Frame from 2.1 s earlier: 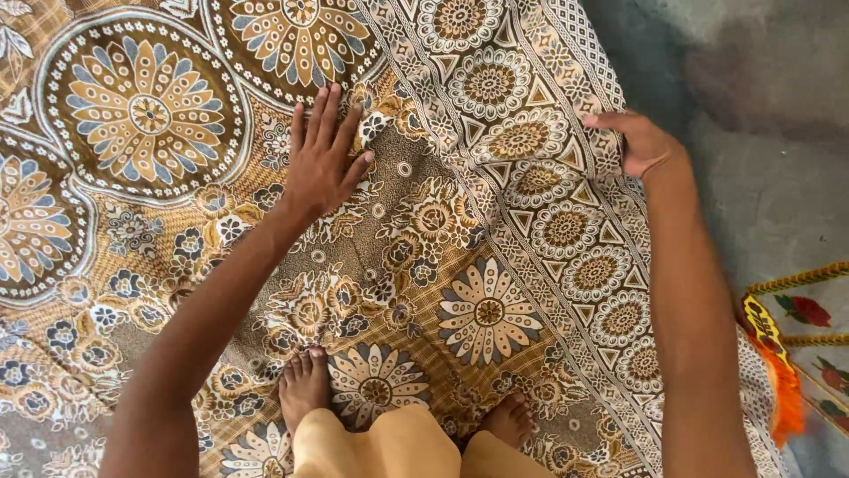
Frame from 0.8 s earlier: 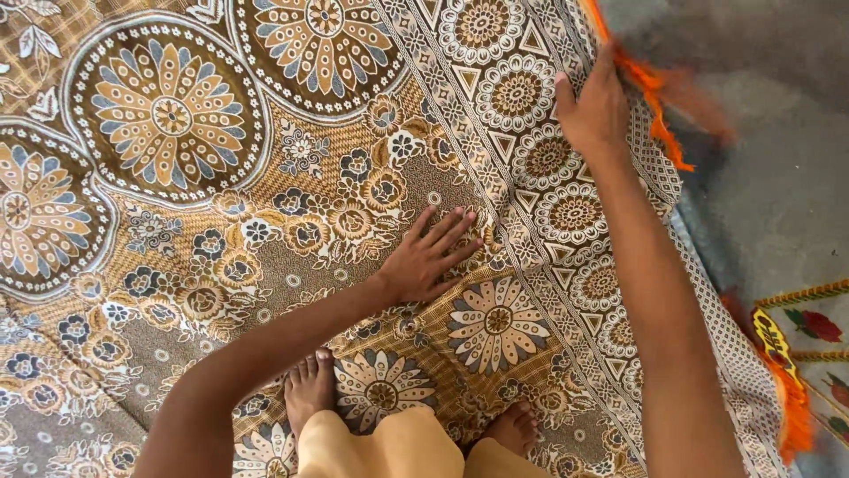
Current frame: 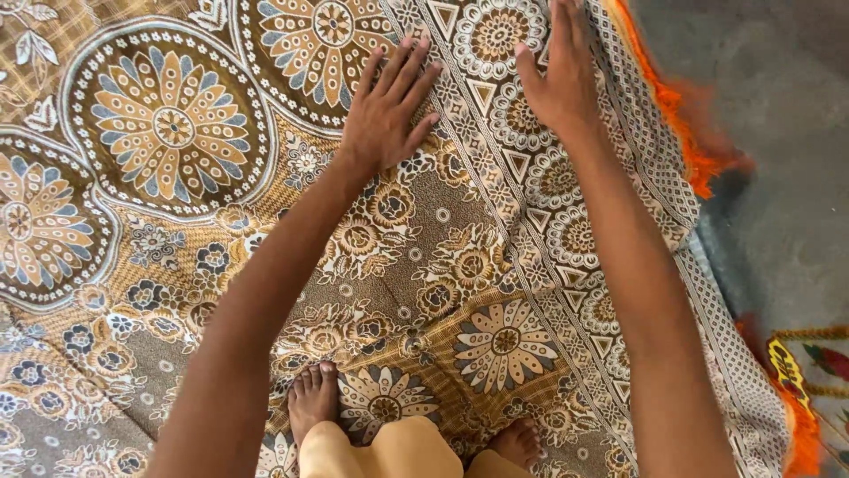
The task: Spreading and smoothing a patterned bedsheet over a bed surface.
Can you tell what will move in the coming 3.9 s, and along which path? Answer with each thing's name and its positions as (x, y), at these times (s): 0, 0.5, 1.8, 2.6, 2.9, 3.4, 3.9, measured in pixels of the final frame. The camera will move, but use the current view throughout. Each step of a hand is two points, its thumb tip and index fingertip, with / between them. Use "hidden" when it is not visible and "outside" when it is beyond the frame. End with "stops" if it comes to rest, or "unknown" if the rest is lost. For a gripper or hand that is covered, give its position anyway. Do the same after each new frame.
right hand: (522, 50)/outside (534, 34)/outside (537, 51)/(594, 7) (513, 66)/(584, 22) (523, 61)/(581, 30) (551, 52)/(600, 12) (531, 56)/(580, 19)

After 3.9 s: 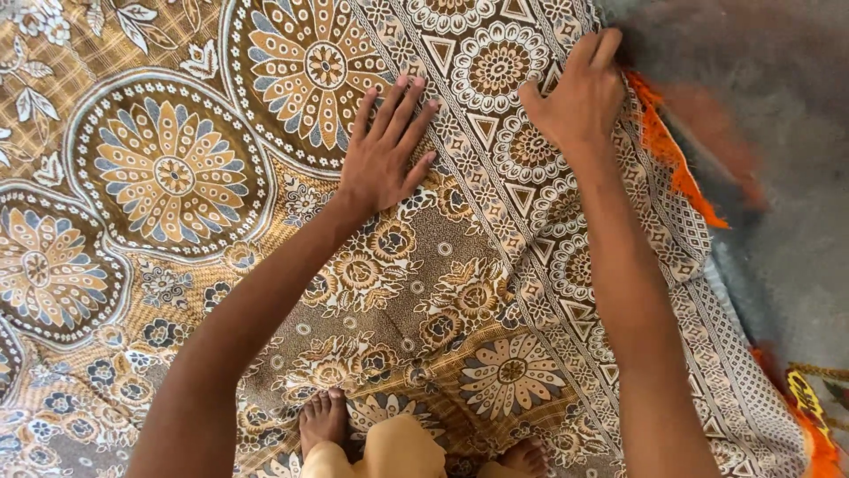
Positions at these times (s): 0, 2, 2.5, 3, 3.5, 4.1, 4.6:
left hand: (435, 154)/(432, 97) (429, 157)/(426, 100) (426, 159)/(423, 103) (426, 154)/(425, 98) (430, 150)/(426, 92) (498, 209)/(520, 173) (537, 269)/(543, 221)

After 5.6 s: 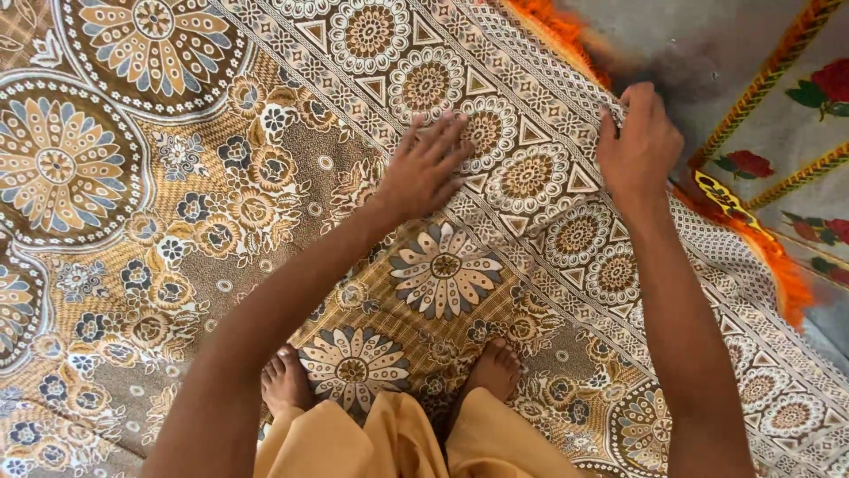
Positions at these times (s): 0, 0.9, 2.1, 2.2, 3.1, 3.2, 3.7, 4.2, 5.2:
left hand: (465, 176)/(472, 135) (493, 149)/(512, 132) (493, 48)/(475, 37) (486, 49)/(477, 32) (457, 11)/(434, 10) (453, 16)/(429, 16) unknown
right hand: (598, 115)/(623, 100) (517, 108)/(544, 62) (494, 105)/(517, 47) (485, 107)/(513, 46) (461, 72)/(464, 22) (458, 71)/(462, 19) (443, 79)/(451, 23) (463, 78)/(484, 40) (488, 104)/(506, 81)

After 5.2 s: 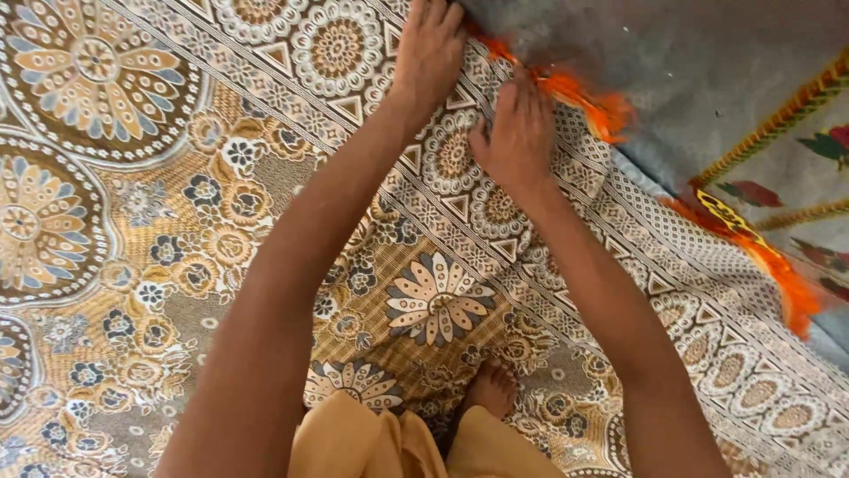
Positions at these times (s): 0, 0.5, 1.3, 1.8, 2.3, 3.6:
brown floral patterned bedsheet with orange fringe: (231, 244) (226, 246) (229, 254) (236, 255) (233, 290) (185, 293)
left hand: (454, 51)/(449, 38) (480, 82)/(501, 52) (458, 110)/(495, 71) (385, 153)/(387, 111) (336, 175)/(317, 124) (150, 246)/(87, 201)
right hand: (486, 110)/(504, 85) (482, 126)/(513, 74) (503, 135)/(529, 91) (502, 135)/(525, 96) (428, 212)/(466, 135) (287, 203)/(297, 133)

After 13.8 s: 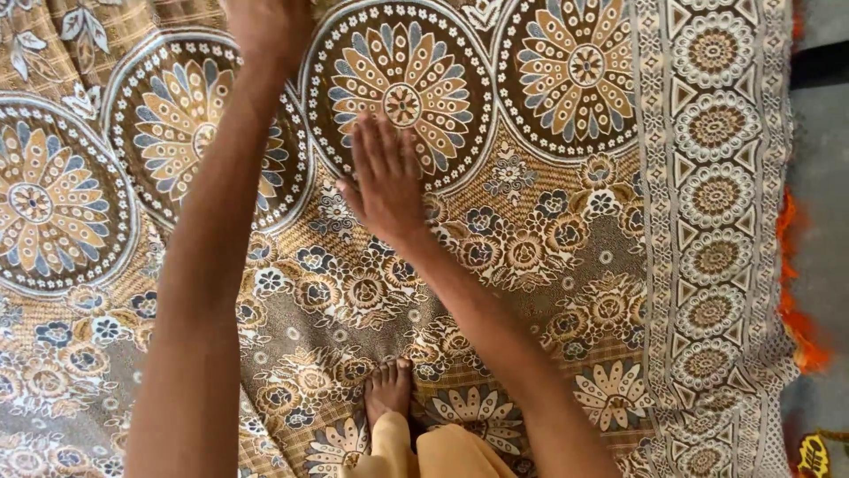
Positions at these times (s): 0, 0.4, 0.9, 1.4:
brown floral patterned bedsheet with orange fringe: (484, 256) (471, 248) (466, 240) (470, 235)
left hand: outside/(305, 7) (471, 45)/outside (440, 89)/(427, 35) (424, 119)/(406, 66)
right hand: (347, 179)/(371, 128) (468, 155)/(454, 133) (554, 147)/(607, 110) (548, 183)/(622, 153)

